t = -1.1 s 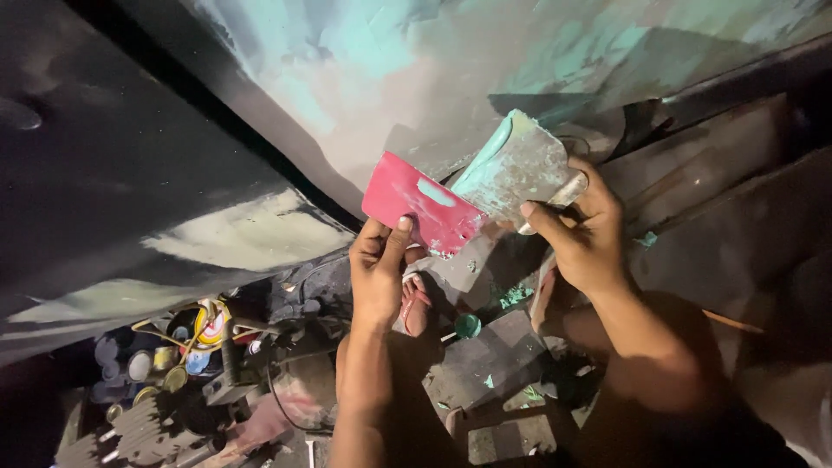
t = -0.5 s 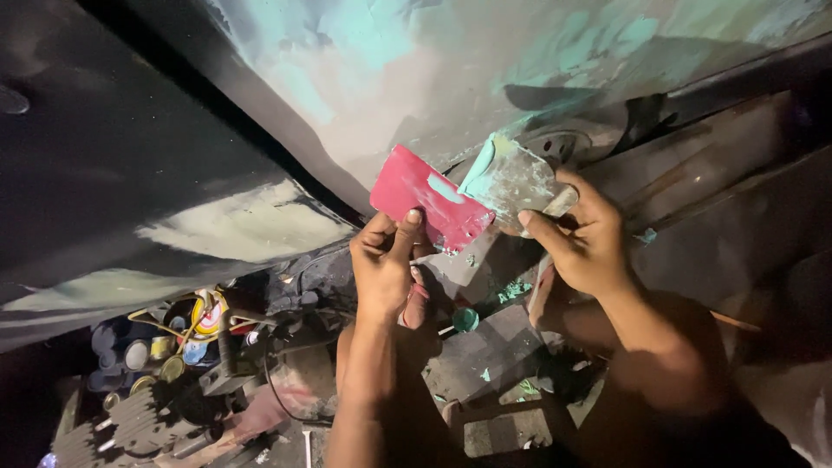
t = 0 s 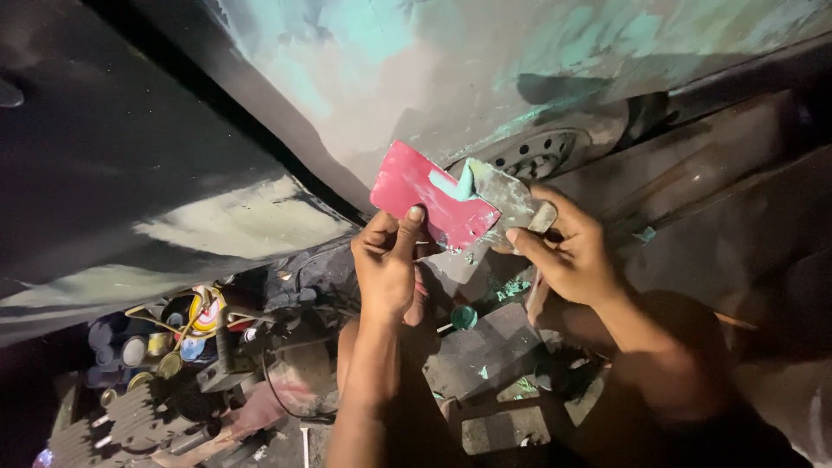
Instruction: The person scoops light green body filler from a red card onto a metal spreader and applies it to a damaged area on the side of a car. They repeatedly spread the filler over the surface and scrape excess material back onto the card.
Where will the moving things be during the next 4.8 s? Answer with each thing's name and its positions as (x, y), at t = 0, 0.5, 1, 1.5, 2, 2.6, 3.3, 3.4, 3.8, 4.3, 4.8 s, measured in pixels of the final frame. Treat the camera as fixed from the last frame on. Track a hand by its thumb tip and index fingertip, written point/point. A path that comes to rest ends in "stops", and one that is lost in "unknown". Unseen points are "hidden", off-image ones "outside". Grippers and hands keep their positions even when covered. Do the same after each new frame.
red plastic card: (430, 196) (425, 193) (367, 178) (430, 207) (462, 211) (411, 196) (384, 182) (386, 182) (398, 192) (410, 192) (422, 196)
metal spreader: (504, 205) (498, 217) (513, 193) (518, 179) (530, 180) (590, 155) (492, 198) (482, 202) (481, 206) (492, 200) (506, 187)
left hand: (413, 212)/(419, 221) (404, 211)/(411, 216) (372, 197)/(381, 213) (431, 217)/(432, 208) (444, 219)/(460, 207) (403, 214)/(390, 250) (392, 207)/(390, 206) (396, 208)/(393, 207) (408, 203)/(403, 200) (421, 206)/(415, 199) (428, 220)/(420, 213)
right hand: (504, 240)/(520, 199) (498, 247)/(504, 204) (525, 223)/(533, 180) (525, 200)/(539, 163) (533, 210)/(548, 168) (602, 198)/(616, 157) (498, 220)/(508, 211) (490, 231)/(500, 221) (483, 240)/(496, 230) (496, 231)/(514, 231) (513, 218)/(529, 221)

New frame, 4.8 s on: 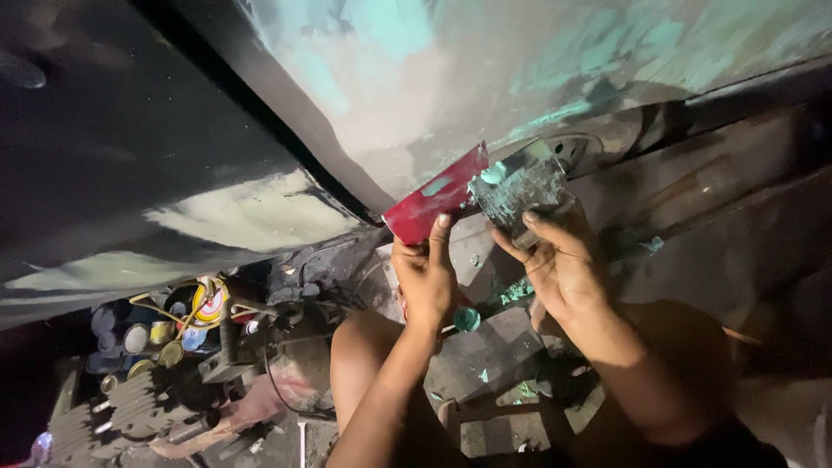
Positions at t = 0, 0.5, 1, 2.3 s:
red plastic card: (437, 195) (434, 191) (430, 185) (465, 205)
metal spreader: (521, 190) (565, 155) (528, 189) (595, 156)
left hand: (442, 220)/(434, 212) (438, 213)/(430, 208) (423, 213)/(420, 205) (460, 228)/(454, 211)
right hand: (527, 221)/(544, 224) (576, 201)/(580, 186) (532, 212)/(553, 178) (611, 196)/(610, 190)

